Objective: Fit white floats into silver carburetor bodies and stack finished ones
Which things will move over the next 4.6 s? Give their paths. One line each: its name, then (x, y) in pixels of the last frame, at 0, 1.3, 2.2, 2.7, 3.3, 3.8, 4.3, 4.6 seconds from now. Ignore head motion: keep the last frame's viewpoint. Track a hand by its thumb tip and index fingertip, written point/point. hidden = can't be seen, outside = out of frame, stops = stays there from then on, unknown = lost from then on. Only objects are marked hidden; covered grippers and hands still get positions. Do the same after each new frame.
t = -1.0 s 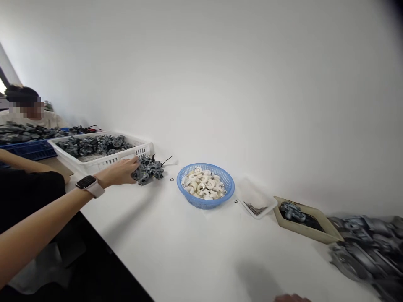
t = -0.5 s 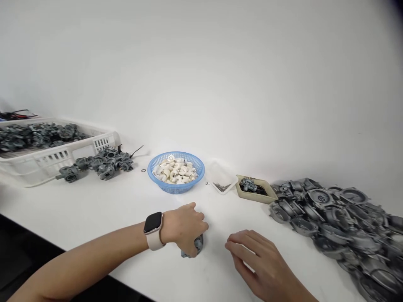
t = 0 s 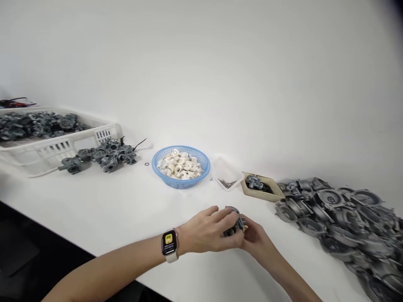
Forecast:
silver carburetor body: (234, 223) hidden (231, 231) (229, 232) (227, 234) (230, 239) stops
black float: hidden hidden hidden hidden (190, 153) (240, 221) (235, 229) (235, 222)
left hand: (232, 234)/(240, 233) (226, 238)/(219, 228) (224, 238)/(220, 228) (227, 236)/(219, 229) (225, 244)/(219, 230) (219, 246)/(226, 230) (220, 247)/(228, 217) (221, 244)/(229, 220)
right hand: (231, 236)/(226, 220) (184, 156)/(185, 153) (190, 154)/(191, 152) (186, 156)/(188, 153) (188, 152)/(190, 149) (246, 216)/(239, 210) (241, 226)/(234, 220) (246, 227)/(237, 221)

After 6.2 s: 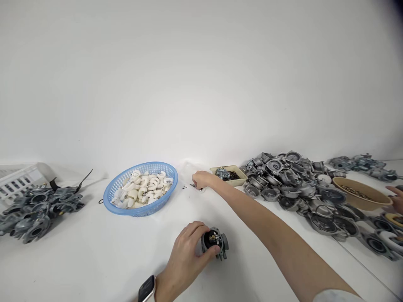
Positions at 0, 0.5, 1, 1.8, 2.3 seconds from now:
right hand: (196, 189)/(197, 184) (195, 188)/(196, 184) (194, 186)/(196, 183) (216, 227)/(215, 226) (216, 226)/(215, 226)

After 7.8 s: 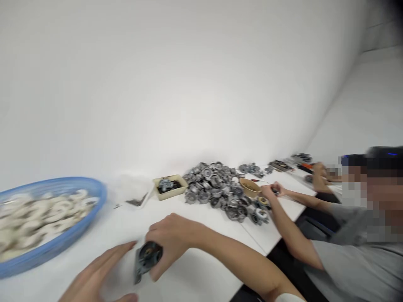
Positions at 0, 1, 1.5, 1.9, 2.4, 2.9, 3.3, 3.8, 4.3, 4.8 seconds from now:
silver carburetor body: hidden (134, 262) (139, 260) (138, 260) (137, 261) (138, 261) (133, 264) (132, 267) (132, 272) (125, 275)
white float: hidden hidden hidden hidden hidden hidden (75, 197) (135, 219) (149, 239) (131, 266)
right hand: (149, 288)/(154, 250) (132, 240)/(133, 212) outside/(7, 300) outside (68, 204)/(70, 199) (67, 208)/(77, 202) (76, 190)/(80, 188) (134, 218)/(137, 215) (141, 252)/(139, 250) (126, 259)/(129, 262)

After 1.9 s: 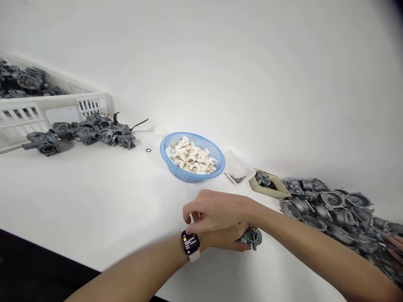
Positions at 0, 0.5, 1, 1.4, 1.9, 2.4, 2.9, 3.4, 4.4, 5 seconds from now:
silver carburetor body: (252, 234) (252, 234) (252, 235) (249, 234) (250, 236) (246, 238) (243, 237) (243, 237) (248, 240) (252, 241)
white float: hidden hidden hidden (211, 154) (262, 201) (279, 230) (254, 237) (253, 236) (247, 233) (249, 236)
right hand: (189, 235)/(192, 228) (209, 157)/(208, 154) (203, 159)/(206, 157) (213, 149)/(215, 149) (265, 201)/(261, 198) (275, 237)/(263, 230) (255, 229)/(248, 230) (263, 257)/(246, 230) (235, 177)/(236, 175) (264, 231)/(259, 228)

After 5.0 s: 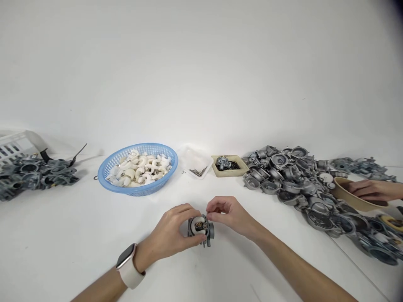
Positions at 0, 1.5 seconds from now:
left hand: (203, 237)/(203, 220) (189, 227)/(193, 201)
right hand: (207, 216)/(207, 214) (204, 250)/(194, 220)

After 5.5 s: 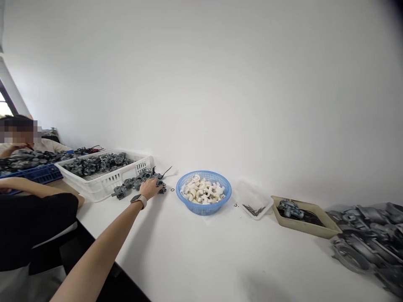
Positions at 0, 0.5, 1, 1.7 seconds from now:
silver carburetor body: (160, 186) (159, 189) (199, 235) (261, 289)
left hand: (160, 186)/(157, 182) (164, 190)/(162, 185) (201, 250)/(198, 233) (252, 251)/(244, 283)

